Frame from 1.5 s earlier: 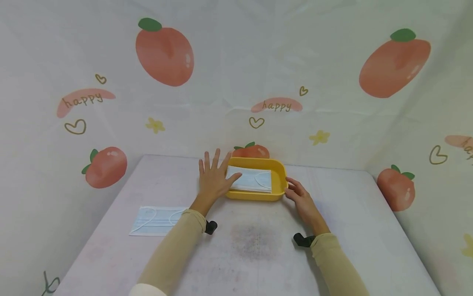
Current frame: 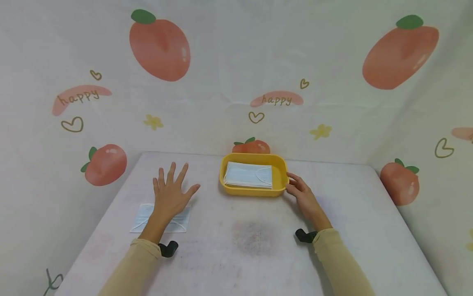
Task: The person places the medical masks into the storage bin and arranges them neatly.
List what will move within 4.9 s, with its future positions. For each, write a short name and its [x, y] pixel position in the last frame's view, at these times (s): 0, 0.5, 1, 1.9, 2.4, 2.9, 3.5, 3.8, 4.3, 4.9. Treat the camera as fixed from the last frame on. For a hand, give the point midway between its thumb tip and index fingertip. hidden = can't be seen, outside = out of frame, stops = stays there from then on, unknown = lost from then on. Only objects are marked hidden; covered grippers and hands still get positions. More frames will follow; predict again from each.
light blue medical mask: [160, 218] [160, 218] [160, 218] [160, 218] [160, 218] [165, 218] [167, 211] [169, 207] [171, 197] [182, 183]
left hand: [190, 176] [174, 184] [165, 189] [148, 203] [147, 205] [146, 205] [150, 202] [150, 200] [152, 190] [162, 177]

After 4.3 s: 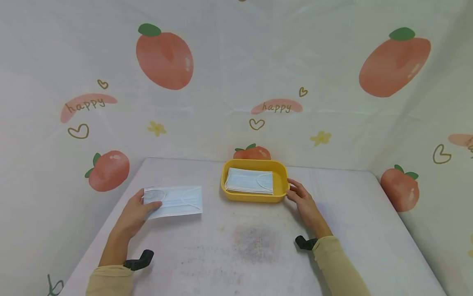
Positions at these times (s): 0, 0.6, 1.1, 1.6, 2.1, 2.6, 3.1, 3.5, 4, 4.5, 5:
light blue medical mask: [173, 201] [184, 187] [195, 178] [206, 173] [222, 169] [231, 169] [241, 169] [249, 170] [252, 174] [254, 176] hidden
left hand: [154, 195] [165, 182] [176, 173] [190, 168] [205, 164] [214, 162] [224, 161] [233, 162] [237, 165] [239, 167] unknown

